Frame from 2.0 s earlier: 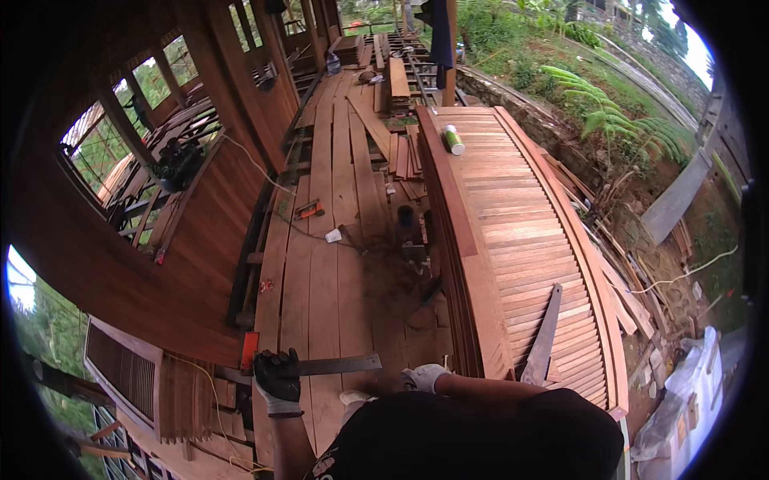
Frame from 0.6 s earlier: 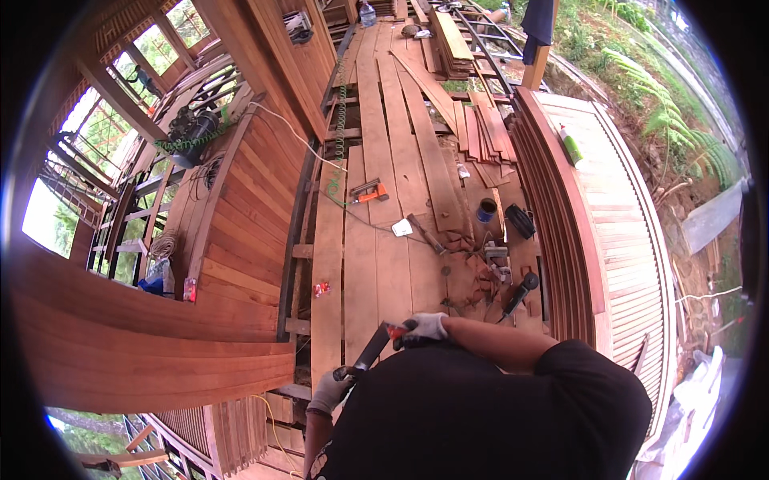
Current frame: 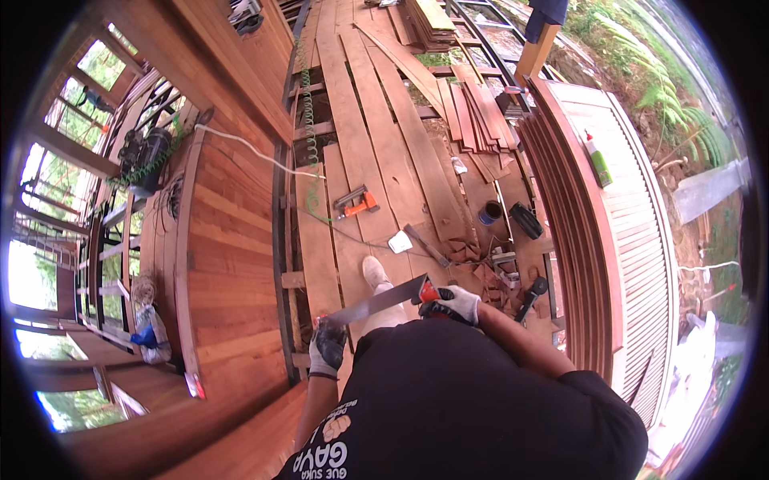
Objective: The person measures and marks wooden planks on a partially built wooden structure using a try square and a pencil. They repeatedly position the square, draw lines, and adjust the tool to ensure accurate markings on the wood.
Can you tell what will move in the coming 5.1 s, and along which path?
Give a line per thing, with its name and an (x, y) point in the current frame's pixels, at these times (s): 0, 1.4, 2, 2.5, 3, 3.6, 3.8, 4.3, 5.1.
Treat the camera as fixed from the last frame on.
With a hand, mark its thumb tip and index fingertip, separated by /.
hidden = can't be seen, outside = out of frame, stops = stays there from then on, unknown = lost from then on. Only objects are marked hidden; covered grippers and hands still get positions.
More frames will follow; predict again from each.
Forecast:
steel try square with orange handle: (384, 300) (439, 98) (495, 71) (521, 84) (529, 97) (533, 70) (530, 58) (557, 80) (556, 99)
left hand: (318, 323)/(326, 318) (427, 74)/(426, 79) (508, 47)/(514, 57) (521, 82)/(519, 91) (527, 97)/(528, 100) (535, 60)/(539, 70) (539, 57)/(538, 70) (542, 80)/(544, 83) (565, 96)/(559, 97)
right hand: (430, 307)/(424, 306) (473, 115)/(472, 124) (518, 104)/(520, 111) (525, 110)/(527, 113) (527, 111)/(523, 114) (545, 106)/(546, 102) (568, 92)/(566, 87) (573, 70)/(574, 72) (557, 126)/(570, 129)

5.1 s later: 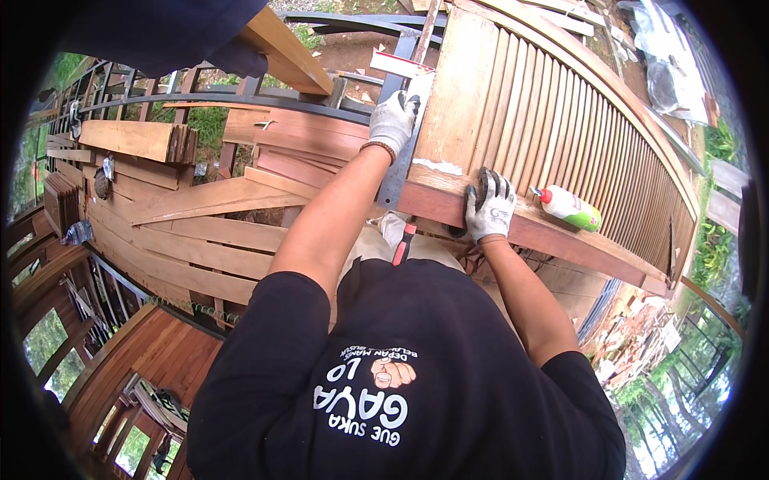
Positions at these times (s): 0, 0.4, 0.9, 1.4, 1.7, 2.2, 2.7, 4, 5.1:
left hand: (417, 99)/(405, 101) (417, 90)/(405, 96) (417, 84)/(408, 92) (420, 80)/(407, 86) (420, 81)/(406, 86) (422, 80)/(409, 86) (422, 79)/(409, 88) (418, 70)/(412, 79) (418, 70)/(411, 79)
right hand: (471, 191)/(486, 169) (470, 192)/(481, 169) (470, 192)/(482, 170) (469, 192)/(481, 170) (469, 192)/(483, 169) (473, 191)/(494, 168) (474, 191)/(496, 168) (475, 190)/(499, 168) (551, 462)/(581, 458)

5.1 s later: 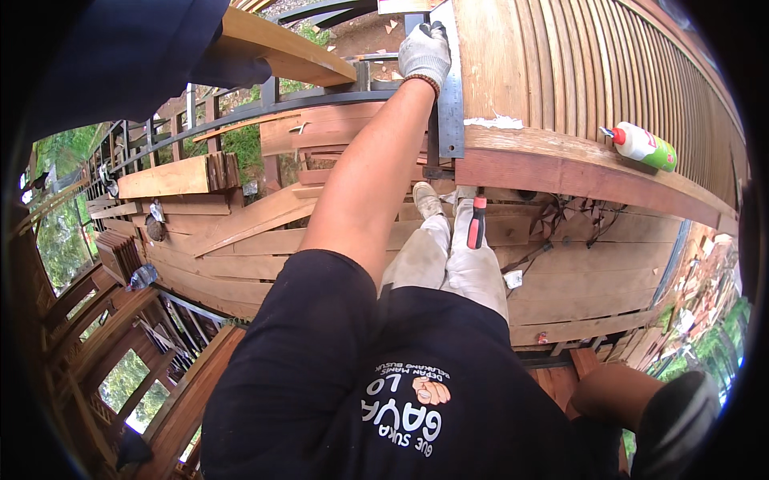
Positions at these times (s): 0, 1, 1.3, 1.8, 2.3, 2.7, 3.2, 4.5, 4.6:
dark pencil: hidden (505, 134) (496, 142) (506, 167) (503, 169) (504, 169) (503, 170) (503, 162) (503, 163)

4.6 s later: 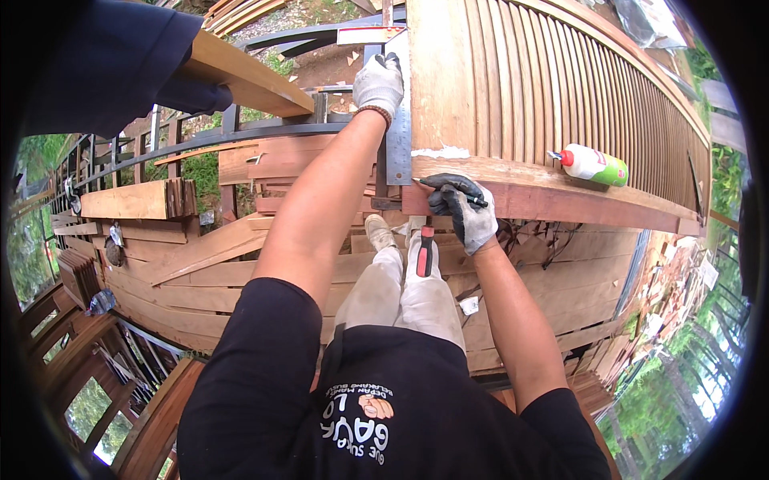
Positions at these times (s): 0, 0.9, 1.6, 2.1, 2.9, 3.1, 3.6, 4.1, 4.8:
steel try square with orange handle: (401, 106) (375, 186) (449, 220) (434, 199) (413, 156) (417, 155) stops
dark pencil: (449, 191) (480, 224) hidden hidden (440, 191) (442, 192) (455, 181) (444, 184) (446, 184)
left hand: (393, 54)/(384, 65) (360, 193)/(364, 180) (418, 247)/(415, 231) (431, 242)/(433, 251) (418, 212)/(420, 211) (417, 209)/(417, 206) (424, 207)/(426, 206) (412, 199)/(417, 200) (414, 198)/(420, 202)
right hand: (444, 188)/(432, 182) (482, 237)/(472, 217) (491, 277)/(493, 260) (466, 264)/(480, 251) (450, 229)/(444, 205) (450, 226)/(443, 203) (459, 227)/(451, 192) (453, 225)/(445, 197) (461, 223)/(446, 198)

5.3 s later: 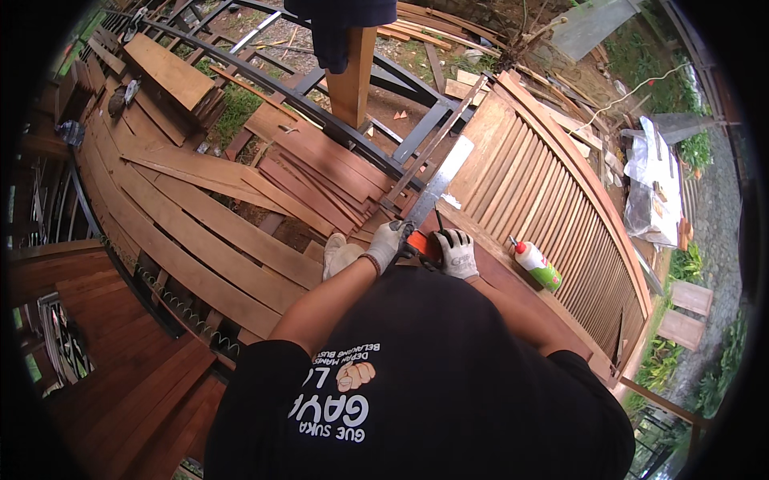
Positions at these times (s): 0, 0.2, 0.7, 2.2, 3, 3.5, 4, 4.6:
steel try square with orange handle: (431, 196) (431, 196) (431, 197) (432, 197) (428, 198) (421, 211) (421, 211) (428, 206)
dark pencil: (440, 223) (440, 221) (442, 223) (443, 221) (447, 207) (426, 193) (425, 194) (448, 204)
right hand: (424, 260)/(434, 232) (425, 260)/(435, 230) (426, 261)/(436, 232) (426, 261)/(436, 229) (440, 214)/(430, 205) (421, 192)/(417, 197) (422, 190)/(418, 192) (453, 200)/(445, 199)

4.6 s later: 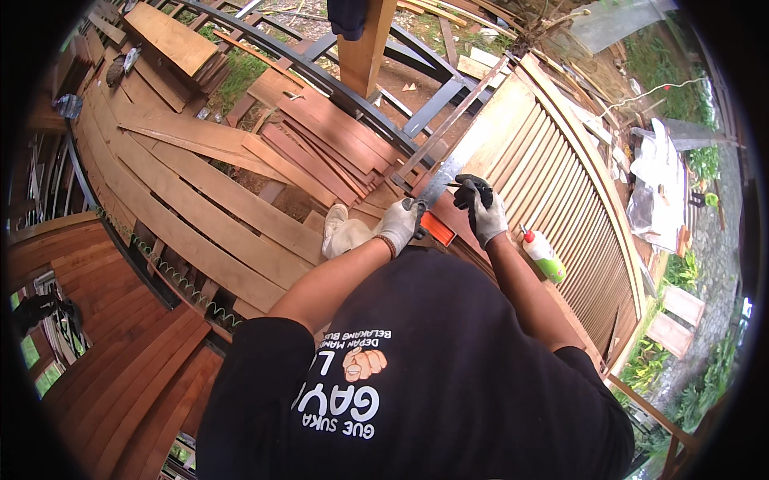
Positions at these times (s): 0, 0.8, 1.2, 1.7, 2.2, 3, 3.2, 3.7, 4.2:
steel try square with orange handle: (439, 185) (430, 196) (434, 190) (427, 194) (430, 192) (427, 170) (438, 171) (465, 230) (459, 238)
dark pencil: (461, 186) (436, 181) (442, 172) (433, 181) (437, 176) (459, 199) (472, 203) (444, 257) (438, 257)
left hand: (421, 202)/(423, 206) (425, 201)/(424, 209) (419, 203)/(418, 209) (421, 202)/(419, 209) (419, 202)/(418, 209) (400, 193)/(402, 199) (407, 196)/(405, 199) (421, 235)/(424, 239) (412, 245)/(413, 243)
right hand: (468, 183)/(458, 181) (435, 180)/(428, 182) (445, 172)/(438, 168) (431, 183)/(426, 178) (435, 178)/(431, 173) (448, 205)/(449, 187) (448, 223)/(459, 203) (427, 276)/(433, 263) (411, 275)/(425, 263)

